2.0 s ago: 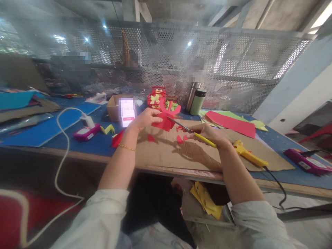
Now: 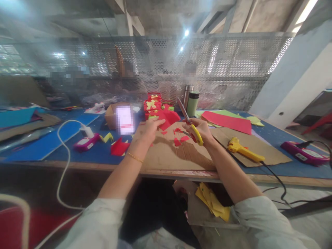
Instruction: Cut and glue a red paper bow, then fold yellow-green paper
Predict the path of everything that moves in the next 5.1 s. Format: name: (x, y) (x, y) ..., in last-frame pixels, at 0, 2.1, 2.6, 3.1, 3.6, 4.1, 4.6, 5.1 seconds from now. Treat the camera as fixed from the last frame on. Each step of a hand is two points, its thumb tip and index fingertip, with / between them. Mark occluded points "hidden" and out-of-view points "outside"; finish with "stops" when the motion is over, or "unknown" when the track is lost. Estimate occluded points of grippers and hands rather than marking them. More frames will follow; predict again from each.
red paper bow cutout: (167, 118) (174, 118) (171, 119) (159, 117) (153, 110) (156, 112) stops
scissors with yellow and red handles: (190, 124) (174, 129) (172, 131) (179, 127) (179, 131) stops
right hand: (179, 125)/(181, 124) (177, 133)/(175, 113) (176, 133)/(174, 114) (174, 131)/(175, 121) (171, 132)/(175, 135) (171, 131)/(178, 136) stops

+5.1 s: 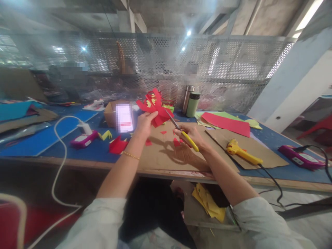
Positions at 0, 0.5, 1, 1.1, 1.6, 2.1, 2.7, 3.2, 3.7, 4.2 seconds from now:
red paper bow cutout: (157, 111) (157, 111) (157, 111) (156, 111) (156, 112) (159, 112) (159, 114) (160, 115) stops
right hand: (172, 131)/(178, 136) (172, 131)/(177, 136) (172, 131)/(176, 136) (173, 132)/(176, 136) (174, 133)/(176, 136) (174, 132)/(175, 136) (175, 136)/(176, 138) (178, 138)/(176, 137) unknown

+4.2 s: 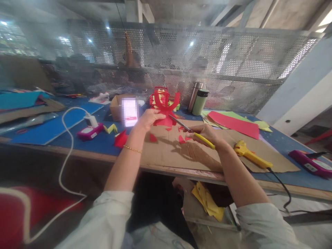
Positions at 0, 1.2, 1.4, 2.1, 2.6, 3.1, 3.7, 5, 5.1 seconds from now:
red paper bow cutout: (166, 113) (167, 116) (167, 116) (167, 116) (166, 115) (173, 115) (180, 115) (183, 118) (183, 118)
scissors with yellow and red handles: (192, 132) (192, 133) (192, 133) (192, 133) (193, 134) (197, 120) (189, 122) (194, 120) (194, 120)
left hand: (165, 118)/(165, 115) (166, 121)/(167, 118) (166, 122)/(166, 118) (165, 122)/(166, 119) (166, 120)/(165, 117) (173, 117)/(170, 115) (187, 120)/(183, 118) (181, 123)/(180, 119) (179, 121)/(178, 118)
right hand: (184, 135)/(182, 135) (184, 137)/(182, 136) (184, 137)/(182, 136) (183, 137)/(182, 137) (186, 139)/(187, 140) (185, 123)/(188, 117) (178, 124)/(182, 116) (183, 124)/(184, 118) (184, 123)/(183, 117)

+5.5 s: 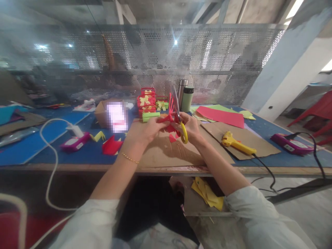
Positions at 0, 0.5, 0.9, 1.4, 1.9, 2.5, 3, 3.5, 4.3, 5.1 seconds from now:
red paper bow cutout: (170, 118) (168, 118) (147, 106) (148, 109) stops
scissors with yellow and red handles: (179, 119) (180, 119) (174, 125) (171, 127) stops
left hand: (167, 122)/(166, 120) (168, 121)/(165, 116) (152, 107)/(148, 106) (154, 108)/(152, 107) stops
right hand: (169, 122)/(169, 117) (169, 122)/(171, 116) (163, 128)/(167, 128) (161, 130)/(166, 132) stops

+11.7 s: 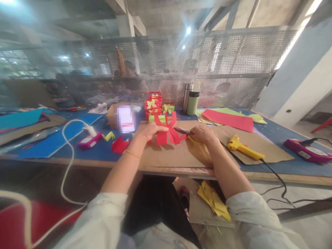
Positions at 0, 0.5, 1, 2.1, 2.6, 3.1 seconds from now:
red paper bow cutout: (167, 131) (169, 129) (176, 125) (167, 121) (169, 124) (171, 125)
scissors with yellow and red handles: (190, 133) (193, 141) stops
left hand: (166, 131)/(164, 123) (172, 131)/(170, 125) (172, 126)/(168, 127) unknown

